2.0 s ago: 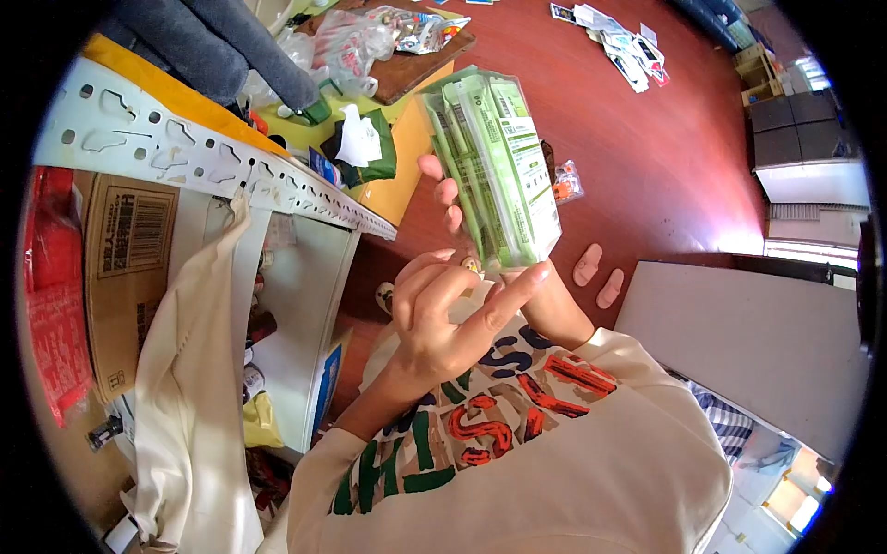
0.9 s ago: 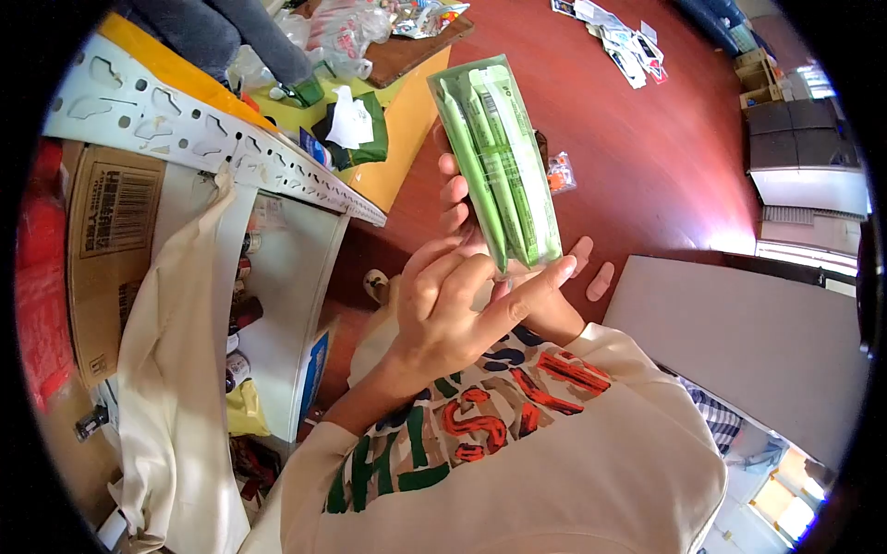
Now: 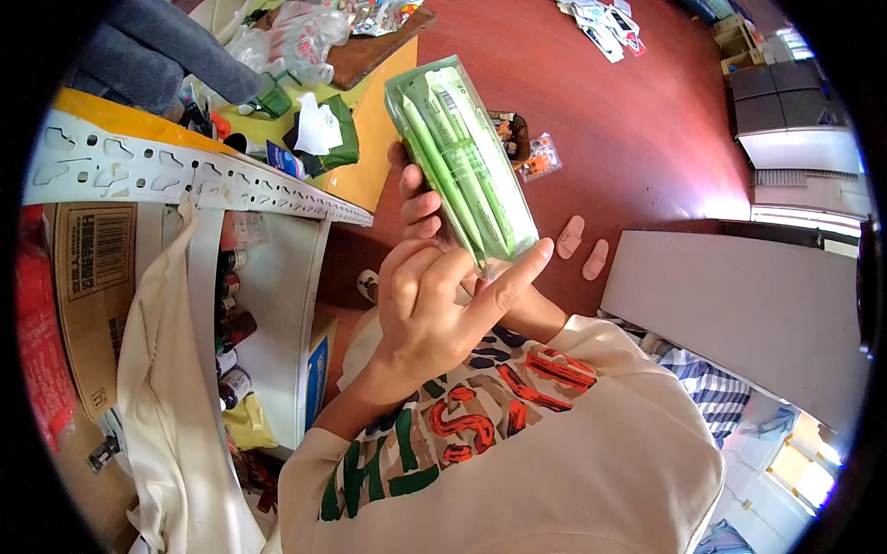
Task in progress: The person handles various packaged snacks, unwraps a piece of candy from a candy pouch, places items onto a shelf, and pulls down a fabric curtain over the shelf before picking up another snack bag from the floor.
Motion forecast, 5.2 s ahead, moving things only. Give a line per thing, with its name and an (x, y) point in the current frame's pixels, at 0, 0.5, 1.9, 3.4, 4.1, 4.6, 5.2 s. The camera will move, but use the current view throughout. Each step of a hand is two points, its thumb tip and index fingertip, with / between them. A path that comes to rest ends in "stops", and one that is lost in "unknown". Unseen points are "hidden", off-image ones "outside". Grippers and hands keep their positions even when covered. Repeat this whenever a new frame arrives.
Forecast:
clear box of green snack sticks: (463, 166) (471, 176) hidden hidden (277, 238) stops
clear plastic bag of red and white dried tofu packets: (302, 37) (302, 37) (302, 37) (454, 109) (417, 155) (431, 182) (462, 251)
left hand: (482, 267)/(536, 254) (429, 278)/(364, 210) (282, 252)/(262, 261) (425, 142)/(391, 114) (393, 160)/(392, 150) (410, 204)/(408, 189) (469, 308)/(465, 289)
right hand: (462, 168)/(400, 157) (481, 167)/(443, 167) (378, 38)/(381, 36) (447, 85)/(434, 77) (434, 132)/(432, 130) (476, 170)/(471, 175) (524, 315)/(546, 277)

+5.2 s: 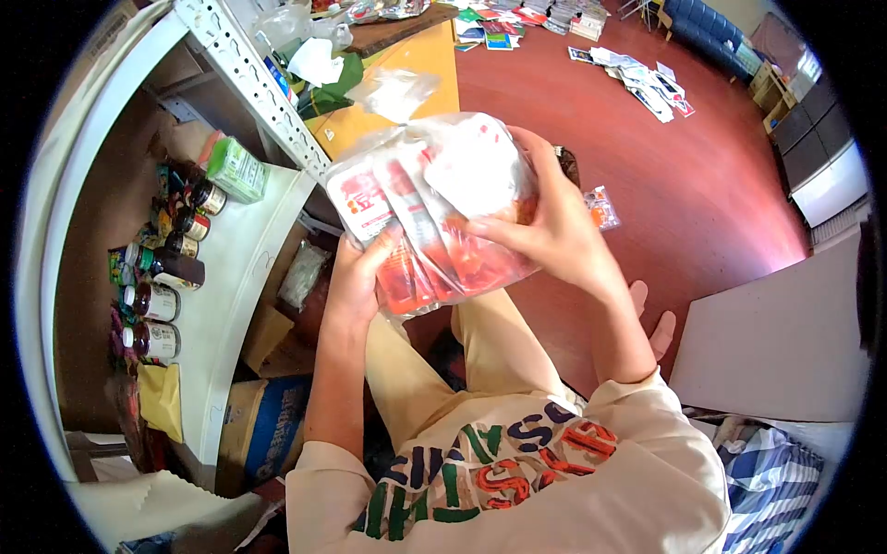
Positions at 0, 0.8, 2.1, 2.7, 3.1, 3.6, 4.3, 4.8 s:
clear plastic bag of red and white dried tofu packets: (437, 211) (453, 235) (415, 247) (403, 247) stops
left hand: (390, 224)/(394, 200) (398, 252)/(411, 236) (398, 286)/(389, 245) (394, 295)/(380, 242) (390, 300)/(379, 248) unknown
right hand: (481, 216)/(519, 136) (520, 173)/(514, 173) (424, 287)/(426, 222) (411, 301)/(419, 220) (414, 299)/(402, 245) (411, 299)/(397, 241) (409, 301)/(404, 230) (408, 304)/(407, 226)

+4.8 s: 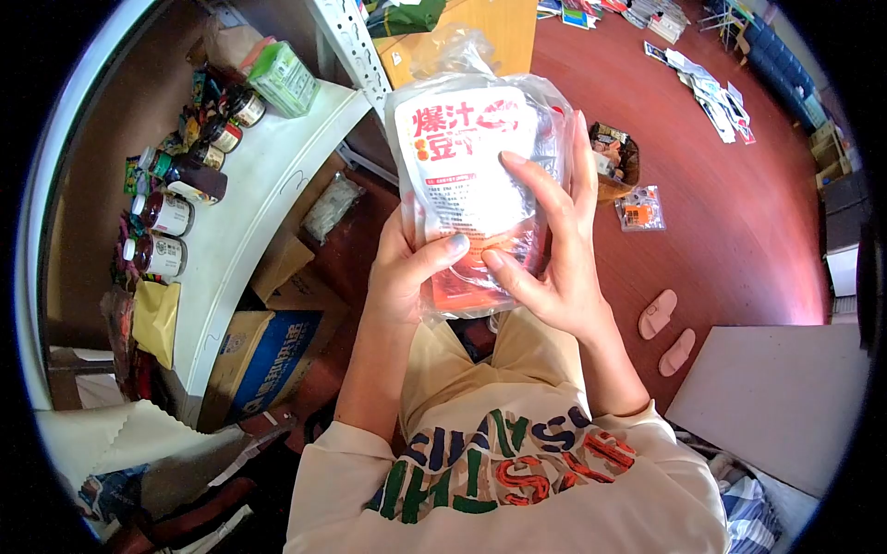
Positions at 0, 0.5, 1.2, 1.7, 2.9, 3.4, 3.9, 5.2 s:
clear plastic bag of red and white dried tofu packets: (477, 190) (393, 225) (237, 340) (90, 290) (127, 290) stops
White Rabbit candy pouch: hidden hidden hidden hidden outside outside outside (542, 170)
left hand: (455, 242)/(454, 180) (352, 274)/(366, 234) (262, 379)/(252, 347) (89, 307)/(95, 304) (276, 146)/(266, 125) (285, 150)/(269, 127) (283, 145)/(266, 123) (437, 272)/(460, 215)
right hand: (489, 258)/(518, 157) (475, 241)/(464, 206) (266, 333)/(250, 308) (353, 323)/(347, 316) outside outside outside (645, 183)/(609, 187)

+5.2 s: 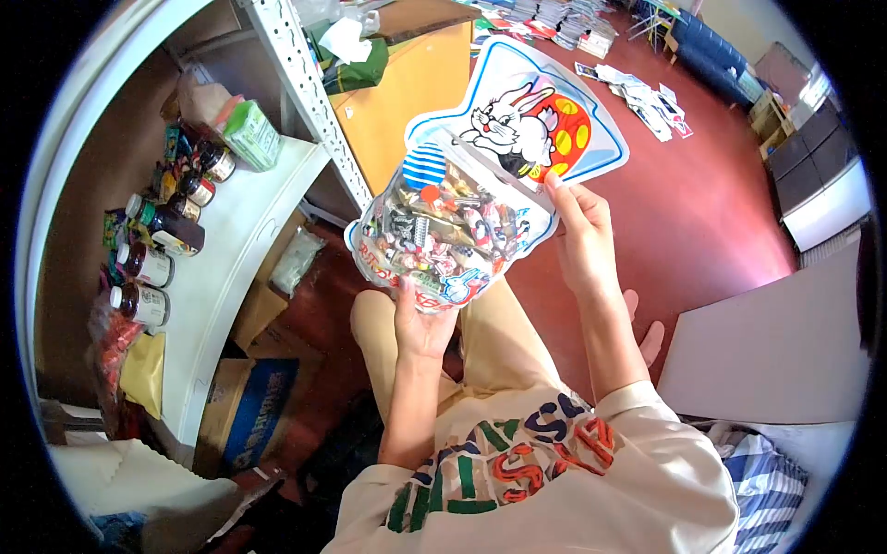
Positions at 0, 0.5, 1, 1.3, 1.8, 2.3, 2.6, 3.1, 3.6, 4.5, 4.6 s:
White Rabbit candy pouch: (474, 187) (480, 191) (479, 187) (468, 184) (459, 188) (444, 193) (449, 194) (453, 188) (471, 208) (497, 192) (502, 187)
left hand: (403, 279)/(416, 236) (403, 294)/(416, 239) (409, 289)/(411, 243) (412, 287)/(411, 244) (409, 283)/(403, 245) (414, 280)/(402, 247) unknown
right hand: (553, 179)/(527, 189) (555, 197)/(527, 203) (559, 196)/(536, 192) (543, 195)/(525, 185) (522, 196)/(511, 184) (515, 190)/(504, 181) (515, 189)/(503, 181) (526, 174)/(512, 167) (527, 191)/(523, 202) (560, 184)/(545, 176) (564, 181)/(548, 174)

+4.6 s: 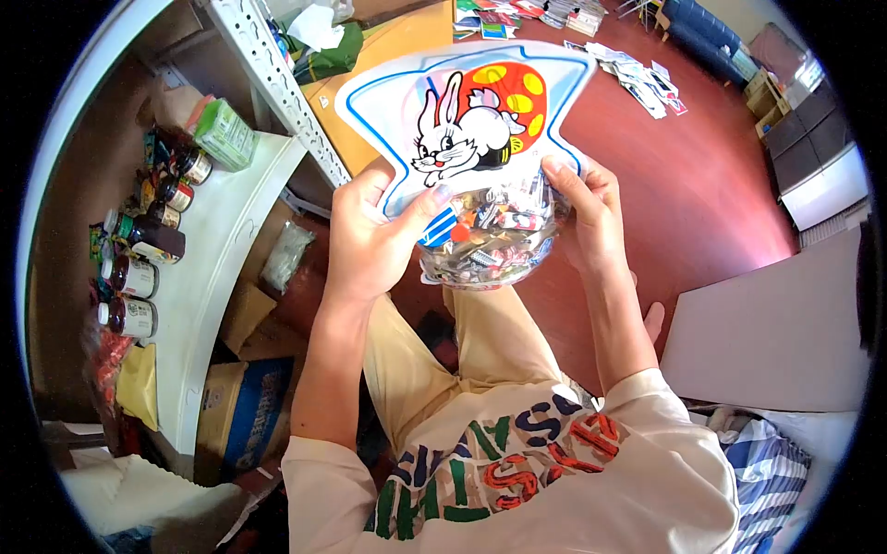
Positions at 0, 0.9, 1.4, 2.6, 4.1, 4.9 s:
White Rabbit candy pouch: (480, 172) (485, 269) (483, 275) (470, 216) (456, 150) (464, 142)
left hand: (444, 188)/(443, 164) (466, 275)/(467, 264) (476, 267)/(473, 243) (471, 240)/(464, 217) (432, 253)/(426, 194) (420, 246)/(427, 189)
right hand: (552, 162)/(534, 154) (503, 265)/(501, 262) (494, 261)/(488, 249) (471, 173)/(462, 172) (497, 83)/(480, 95) (501, 82)/(477, 89)

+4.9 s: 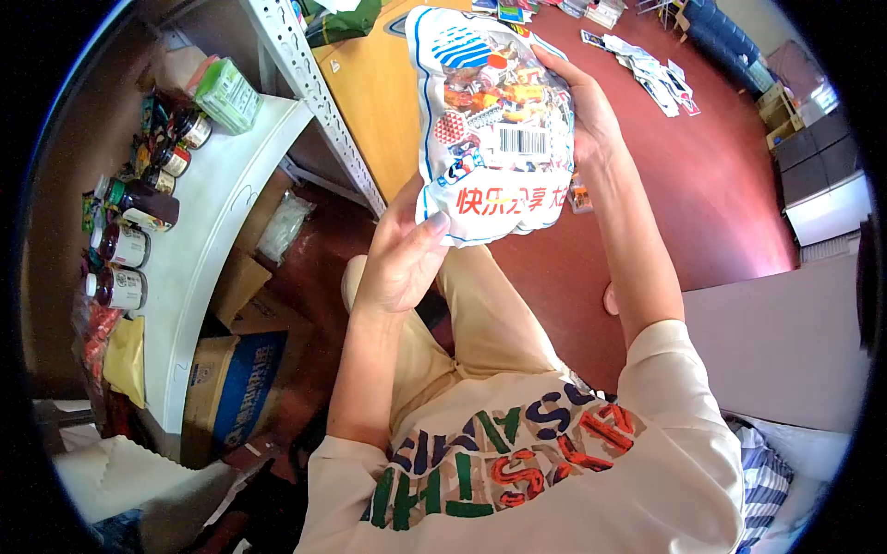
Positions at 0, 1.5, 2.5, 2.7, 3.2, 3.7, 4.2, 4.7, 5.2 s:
White Rabbit candy pouch: (496, 111) (491, 81) (440, 91) (444, 97) (422, 96) (389, 91) (397, 89) (430, 74) (417, 96)
left hand: (444, 218)/(452, 156) (390, 74)/(426, 99) (384, 134)/(419, 117) (389, 122)/(449, 115) (444, 142)/(493, 145) (468, 150)/(482, 157) (450, 137)/(494, 140) (370, 145)/(431, 107) (355, 176)/(420, 138)
right hand: (537, 54)/(510, 58) (503, 37)/(480, 39) outside outside outside/(478, 14) (406, 2)/(424, 20) outside/(430, 9) (483, 86)/(486, 56) (533, 145)/(559, 76)

